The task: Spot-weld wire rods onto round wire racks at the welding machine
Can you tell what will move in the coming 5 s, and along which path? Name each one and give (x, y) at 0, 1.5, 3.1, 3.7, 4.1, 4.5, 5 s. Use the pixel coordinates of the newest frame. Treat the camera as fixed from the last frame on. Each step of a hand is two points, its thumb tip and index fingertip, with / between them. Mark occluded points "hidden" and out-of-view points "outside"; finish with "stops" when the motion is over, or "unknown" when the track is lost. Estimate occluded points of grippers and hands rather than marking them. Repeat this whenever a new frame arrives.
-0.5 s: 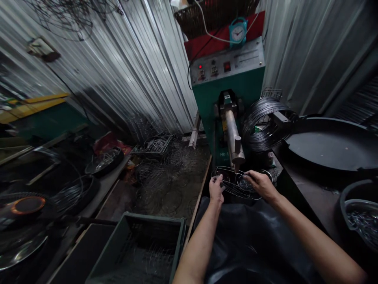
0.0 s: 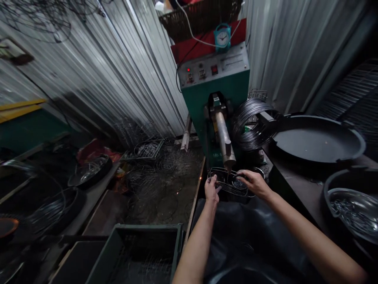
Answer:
round wire rack: (228, 182) (230, 185) (228, 182) (234, 181) (240, 186) (231, 181) (231, 182)
left hand: (216, 175)/(215, 179) (230, 185)/(225, 184) (216, 179)/(218, 181) (246, 194)/(231, 183) (246, 192)/(236, 187) (232, 183)/(224, 182) (227, 183)/(221, 183)
right hand: (240, 178)/(239, 177) (243, 180)/(241, 180) (239, 177)/(236, 178) (257, 185)/(256, 182) (259, 189)/(256, 188) (240, 176)/(240, 179) (252, 184)/(251, 182)

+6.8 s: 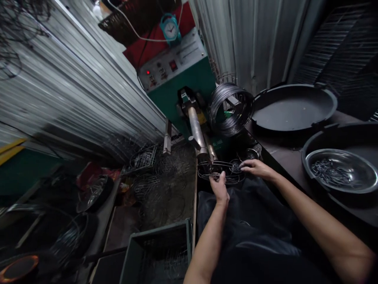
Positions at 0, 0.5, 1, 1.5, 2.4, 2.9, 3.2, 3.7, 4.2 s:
round wire rack: (221, 173) (218, 182) (211, 185) (213, 179) (216, 172) (219, 172) (220, 171) (218, 172) (216, 172)
left hand: (222, 171)/(218, 174) (200, 180)/(204, 183) (197, 184)/(200, 185) (204, 180)/(203, 182) (207, 170)/(207, 172) (207, 171)/(207, 172) (208, 171)/(208, 172) (203, 176)/(206, 180) (200, 172)/(204, 178)
right hand: (240, 169)/(238, 170) (226, 176)/(223, 178) (216, 177)/(215, 178) (225, 178)/(225, 178) (229, 170)/(227, 169) (263, 183)/(259, 167) (249, 170)/(248, 164) (226, 161)/(225, 161) (220, 159)/(221, 160)

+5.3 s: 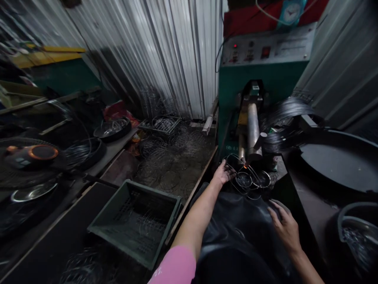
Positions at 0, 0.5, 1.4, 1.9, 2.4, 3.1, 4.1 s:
round wire rack: (243, 175) (239, 176) (225, 170) (224, 169) (213, 178) (196, 191) (202, 192)
left hand: (223, 160)/(226, 166) (236, 185)/(248, 192) (221, 184)/(225, 188) (220, 183)/(221, 187) unknown
right hand: (269, 209)/(268, 201) (275, 233)/(273, 225) (249, 230)/(248, 221) (257, 208)/(257, 203) (260, 211)/(259, 205) (246, 244)/(243, 241) (253, 237)/(252, 235)

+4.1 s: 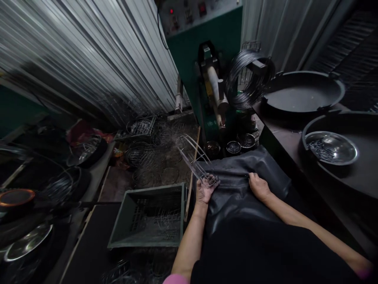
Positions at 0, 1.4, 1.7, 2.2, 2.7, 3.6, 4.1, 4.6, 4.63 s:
round wire rack: (197, 161) (199, 156) (201, 155) (204, 155) (209, 153) (218, 142) (220, 141) stops
short curved wire rod: hidden (241, 179) (255, 170) (259, 162) (266, 161) (267, 162) (266, 161) (263, 159) (263, 159)
left hand: (200, 177)/(207, 175) (196, 173)/(199, 171) (197, 172)/(199, 171) (199, 172)/(200, 171) (201, 171)/(198, 168) (205, 153)/(197, 145) (209, 154)/(202, 149) stops
right hand: (250, 178)/(249, 178) (242, 180)/(240, 180) (253, 171)/(250, 169) (256, 166)/(260, 156) (261, 164)/(260, 159) (264, 161)/(266, 163) stops

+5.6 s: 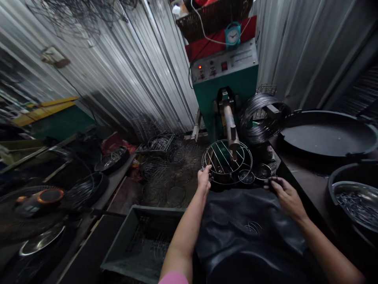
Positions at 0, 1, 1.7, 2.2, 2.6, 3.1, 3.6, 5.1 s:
short curved wire rod: (263, 178) (240, 167) (238, 165) (238, 163) (237, 162) (266, 191) (266, 192) (237, 165)
left hand: (211, 164)/(208, 169) (209, 158)/(206, 163) (208, 157)/(205, 162) (208, 157)/(206, 163) (208, 157)/(205, 163) (208, 158)/(206, 163) (209, 160)/(206, 166) (211, 158)/(208, 163)
right hand: (270, 182)/(267, 182) (239, 168)/(237, 169) (237, 166)/(236, 167) (237, 164)/(235, 166) (237, 164)/(236, 165) (267, 195)/(264, 192) (263, 192)/(267, 198) (237, 167)/(235, 168)

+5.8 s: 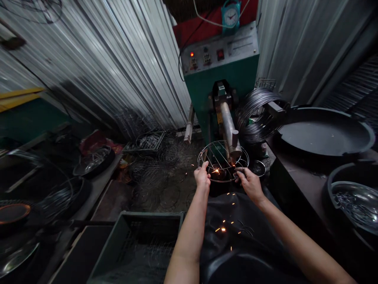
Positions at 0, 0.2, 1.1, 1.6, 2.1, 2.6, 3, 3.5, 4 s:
short curved wire rod: (237, 168) (260, 185) (272, 206) (272, 205) (272, 204) (239, 176) (238, 173) stops
left hand: (208, 161)/(205, 167) (208, 161)/(206, 167) (205, 166)/(204, 174) (201, 165)/(201, 172) (205, 168)/(201, 173) (210, 169)/(206, 175) (213, 167)/(207, 171) stops
right hand: (239, 171)/(236, 170) (260, 187)/(256, 183) (272, 207)/(268, 204) (269, 206)/(270, 205) (270, 207)/(272, 208) (241, 179)/(238, 178) (237, 177)/(235, 176) stops

